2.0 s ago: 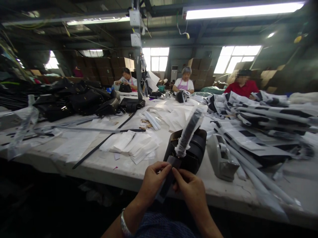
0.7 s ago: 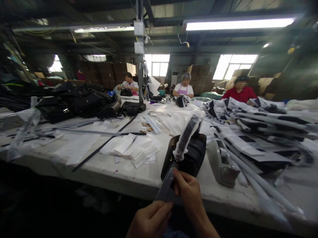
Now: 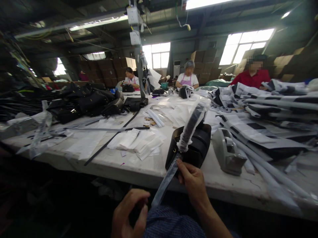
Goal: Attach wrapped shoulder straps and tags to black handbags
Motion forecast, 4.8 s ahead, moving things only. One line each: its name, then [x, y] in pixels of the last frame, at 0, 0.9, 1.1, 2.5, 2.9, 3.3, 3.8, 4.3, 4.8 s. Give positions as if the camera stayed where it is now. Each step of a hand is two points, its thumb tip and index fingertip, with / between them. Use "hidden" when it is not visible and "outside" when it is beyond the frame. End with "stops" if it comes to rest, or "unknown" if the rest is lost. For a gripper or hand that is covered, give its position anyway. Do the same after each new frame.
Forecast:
left hand: [146, 199]/[151, 195] [182, 166]/[176, 164] [181, 167]/[176, 164] [178, 169]/[178, 168] [176, 169]/[176, 167] [178, 168]/[177, 169] [177, 168]/[175, 178] stops
right hand: [177, 159]/[179, 176] [243, 149]/[243, 152] [237, 146]/[236, 152] [177, 161]/[178, 172] [180, 169]/[178, 172] [182, 171]/[182, 176] [179, 167]/[177, 169] [178, 168]/[174, 170] [176, 167]/[173, 169]

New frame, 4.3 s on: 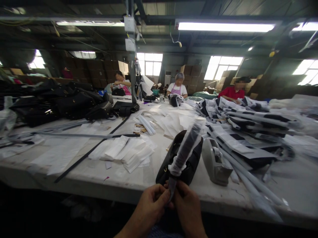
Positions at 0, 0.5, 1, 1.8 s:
right hand: [170, 184]/[166, 185] [168, 182]/[165, 184] [173, 188]/[162, 186] [167, 183]/[160, 183]

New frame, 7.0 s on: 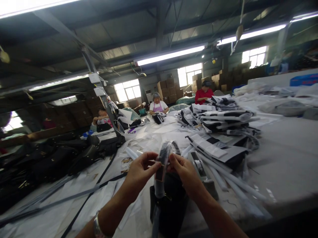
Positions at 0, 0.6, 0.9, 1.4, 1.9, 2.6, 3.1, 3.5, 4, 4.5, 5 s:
black handbag with wrapped handle: [169, 203] [168, 206] [168, 199] [158, 192] [152, 181] [152, 188] [153, 199] [155, 202] [155, 201] [159, 193] [152, 203]
coiled plastic-wrapped shoulder strap: [166, 159] [164, 164] [155, 169] [142, 162] [128, 165] [140, 162] [144, 162] [146, 163] [148, 160] [156, 157] [153, 164]
paper wrapping strip: [168, 178] [168, 178] [168, 178] [168, 178] [168, 178] [173, 171] [168, 167] [157, 162] [154, 159] [158, 152] [157, 160]
left hand: [162, 162]/[160, 158] [161, 164]/[161, 158] [153, 168]/[153, 161] [143, 163]/[139, 158] [129, 168]/[123, 163] [141, 161]/[138, 158] [143, 162]/[142, 158] [147, 164]/[144, 159] [149, 159]/[146, 154] [155, 157]/[154, 152] [152, 168]/[152, 162]
right hand: [168, 155]/[164, 164] [161, 161]/[158, 159] [170, 171]/[167, 163] [180, 172]/[178, 170] [162, 164]/[162, 162] [168, 164]/[168, 163] [162, 163]/[160, 162] [150, 165]/[150, 162] [153, 157]/[154, 159] [159, 161]/[160, 162] [157, 166]/[149, 160]

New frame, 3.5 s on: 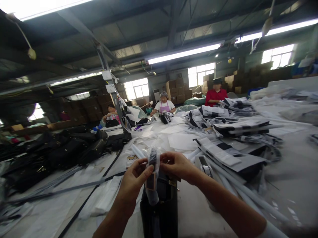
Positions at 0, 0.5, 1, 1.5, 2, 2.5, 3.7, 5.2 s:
black handbag with wrapped handle: [160, 206] [161, 205] [166, 197] [158, 207] [153, 213] [152, 218] [160, 203] [162, 205]
coiled plastic-wrapped shoulder strap: [154, 163] [155, 161] [164, 158] [161, 166] [160, 169] [160, 170] [161, 173] [159, 174]
paper wrapping strip: [163, 163] [160, 159] [167, 152] [161, 161] [159, 163] [159, 164] [162, 167] [160, 167]
left hand: [155, 165]/[151, 159] [156, 160]/[154, 154] [163, 158]/[162, 153] [160, 170]/[160, 163] [159, 173]/[154, 161] [159, 174]/[160, 168] [156, 181]/[158, 173] [159, 180]/[156, 175]
right hand: [157, 166]/[157, 163] [161, 158]/[161, 160] [166, 163]/[167, 164] [165, 168]/[157, 161] [158, 169]/[156, 164] [158, 172]/[157, 164] [160, 177]/[160, 170] [175, 174]/[170, 172]

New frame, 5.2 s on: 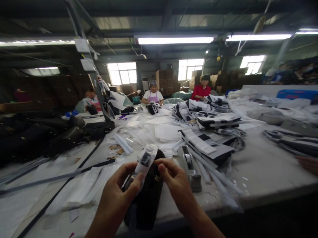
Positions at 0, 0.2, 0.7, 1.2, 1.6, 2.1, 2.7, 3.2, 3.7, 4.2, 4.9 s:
black handbag with wrapped handle: [146, 196] [147, 193] [146, 191] [144, 192] [144, 195] [141, 197] [143, 196] [145, 195] [145, 194] [145, 193] [142, 184]
coiled plastic-wrapped shoulder strap: [145, 165] [143, 163] [142, 163] [139, 164] [140, 167] [141, 169] [141, 169] [144, 167] [144, 166] [146, 168] [153, 163]
paper wrapping strip: [147, 158] [145, 158] [144, 158] [141, 159] [142, 162] [142, 165] [143, 165] [146, 163] [146, 162] [148, 165] [158, 156]
left hand: [144, 171]/[141, 165] [142, 171]/[139, 165] [140, 171]/[137, 166] [138, 170]/[136, 165] [139, 172]/[140, 169] [140, 178]/[140, 173] [139, 180]/[140, 175] [141, 179]/[141, 176] [142, 178]/[142, 175] [143, 181]/[142, 174] [151, 211]/[132, 177]
right hand: [161, 164]/[157, 162] [195, 163]/[196, 164] [198, 166]/[196, 168] [195, 186]/[195, 187] [166, 184]/[163, 192] [137, 175]/[145, 189] [143, 182]/[142, 186] [152, 179]/[145, 185] [148, 177]/[143, 181] [147, 178]/[142, 177] [149, 165]/[150, 159]

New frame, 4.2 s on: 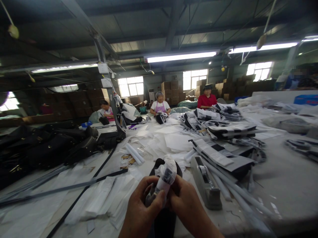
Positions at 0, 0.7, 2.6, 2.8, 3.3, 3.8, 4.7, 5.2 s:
black handbag with wrapped handle: [164, 205] [161, 195] [165, 192] stops
coiled plastic-wrapped shoulder strap: [165, 177] [170, 173] [162, 153] stops
paper wrapping strip: [167, 175] [177, 165] [162, 149] stops
hang tag with string loop: hidden hidden [129, 139] [138, 163] [150, 199] [151, 195] [193, 207] [178, 182]
left hand: [165, 190]/[162, 184] [172, 224]/[152, 186] [128, 129]/[126, 132] [137, 135]/[136, 139] [153, 157]/[152, 162] [168, 158]/[168, 156] [169, 182]/[169, 185] [166, 175]/[166, 176]
right hand: [166, 187]/[161, 187] [168, 174]/[167, 169] [161, 176]/[158, 168] [149, 169]/[152, 147] [164, 178]/[157, 167] [151, 206]/[162, 163] [184, 194]/[177, 193] [173, 170]/[168, 167]

